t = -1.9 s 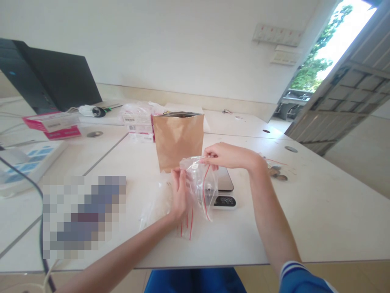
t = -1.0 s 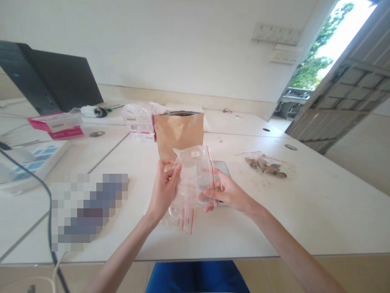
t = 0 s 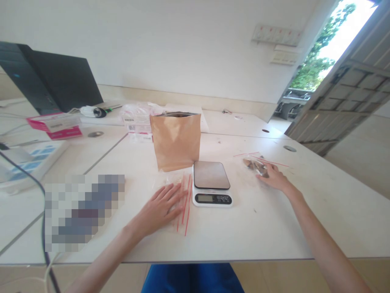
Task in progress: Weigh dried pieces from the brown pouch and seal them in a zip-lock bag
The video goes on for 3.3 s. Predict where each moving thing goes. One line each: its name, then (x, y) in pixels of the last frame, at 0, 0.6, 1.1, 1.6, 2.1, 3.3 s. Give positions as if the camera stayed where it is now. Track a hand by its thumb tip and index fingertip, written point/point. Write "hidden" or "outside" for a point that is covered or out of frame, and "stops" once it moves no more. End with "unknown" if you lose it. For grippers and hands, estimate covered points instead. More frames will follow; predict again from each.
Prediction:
clear zip-lock bag with red strip: (266, 169) hidden (185, 182) (181, 180) (185, 176) (197, 149)
handful of dried brown slices: (262, 169) (235, 165) (192, 182) (185, 189) (189, 186) (197, 152)
left hand: (181, 209)/(188, 193) (180, 182)/(181, 183) (179, 181)/(176, 189) (174, 161)/(173, 177) (182, 160)/(176, 176) (166, 157)/(171, 162)
right hand: (257, 174)/(261, 162) (224, 144)/(224, 147) (192, 159)/(193, 159) (171, 174)/(185, 181) (179, 167)/(184, 182) (209, 130)/(216, 144)

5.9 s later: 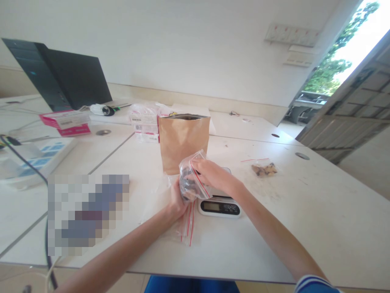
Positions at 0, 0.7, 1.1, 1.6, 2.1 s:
clear zip-lock bag with red strip: (193, 179) (189, 174) (188, 172) stops
handful of dried brown slices: (190, 181) (204, 151) (197, 100) (182, 102) (192, 116)
right hand: (184, 174)/(188, 176) (194, 144)/(194, 141) (194, 94)/(194, 92) (175, 104)/(175, 101) (188, 118)/(185, 115)

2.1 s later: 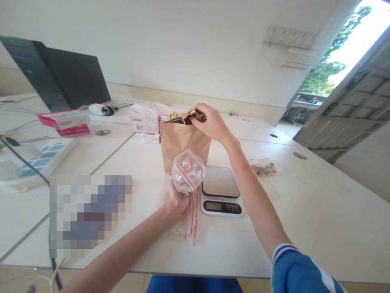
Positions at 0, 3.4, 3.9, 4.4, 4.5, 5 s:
clear zip-lock bag with red strip: (188, 173) (200, 184) (200, 181) (200, 179) (200, 179) (208, 185)
right hand: (191, 119)/(188, 116) (195, 121)/(189, 115) (197, 117)/(194, 125) (212, 132)/(204, 141) (212, 147)/(211, 161) (227, 191)/(217, 178)

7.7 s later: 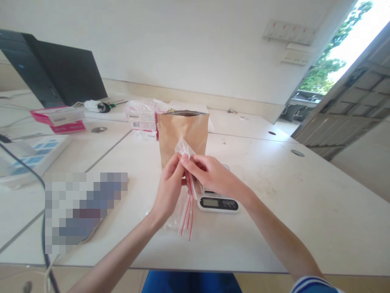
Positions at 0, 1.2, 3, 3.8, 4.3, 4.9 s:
clear zip-lock bag with red strip: (190, 169) (188, 161) (192, 171) (193, 172) (193, 176) (180, 175)
handful of dried brown slices: (195, 183) (191, 173) (193, 173) (195, 175) (192, 178) (185, 180)
left hand: (187, 154)/(186, 169) (178, 161)/(190, 161) (178, 167)/(187, 165) (178, 167)/(187, 167) (178, 169)/(183, 172) (177, 173)/(177, 170)
right hand: (180, 161)/(191, 177) (206, 145)/(210, 159) (190, 189)/(184, 169) (188, 195)/(189, 175) (195, 194)/(194, 182) (180, 196)/(176, 180)

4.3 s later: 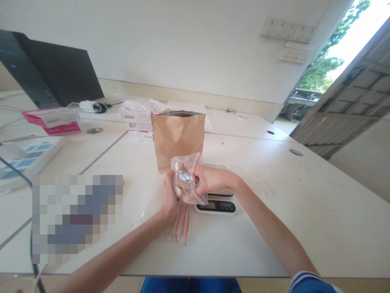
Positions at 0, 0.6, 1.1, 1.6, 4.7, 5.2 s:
clear zip-lock bag with red strip: (188, 179) (175, 178) (176, 173) (176, 172) hidden (170, 180)
handful of dried brown slices: (186, 182) (178, 183) (182, 163) (182, 164) (169, 113) (178, 113)
left hand: (174, 171)/(180, 174) (174, 175)/(173, 172) stops
right hand: (191, 197)/(190, 184) (175, 199)/(172, 182) (174, 179)/(175, 160) (174, 178)/(176, 165) (177, 116)/(170, 113) (185, 123)/(179, 108)

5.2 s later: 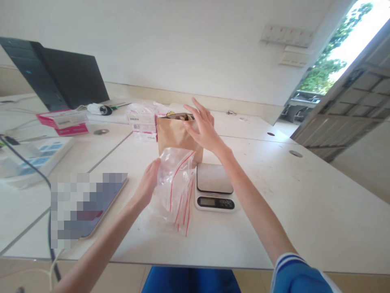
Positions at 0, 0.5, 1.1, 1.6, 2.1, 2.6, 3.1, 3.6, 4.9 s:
clear zip-lock bag with red strip: (173, 177) (175, 198) stops
left hand: (161, 160)/(164, 166) (191, 194)/(195, 184) (181, 198)/(183, 183) (180, 197)/(180, 194) (177, 187)/(179, 188) (195, 112)/(196, 109) (193, 114)/(192, 112) unknown
right hand: (187, 125)/(182, 111) (234, 192)/(224, 200) (233, 199)/(225, 208) (257, 178)/(250, 175) (260, 177)/(255, 173) stops

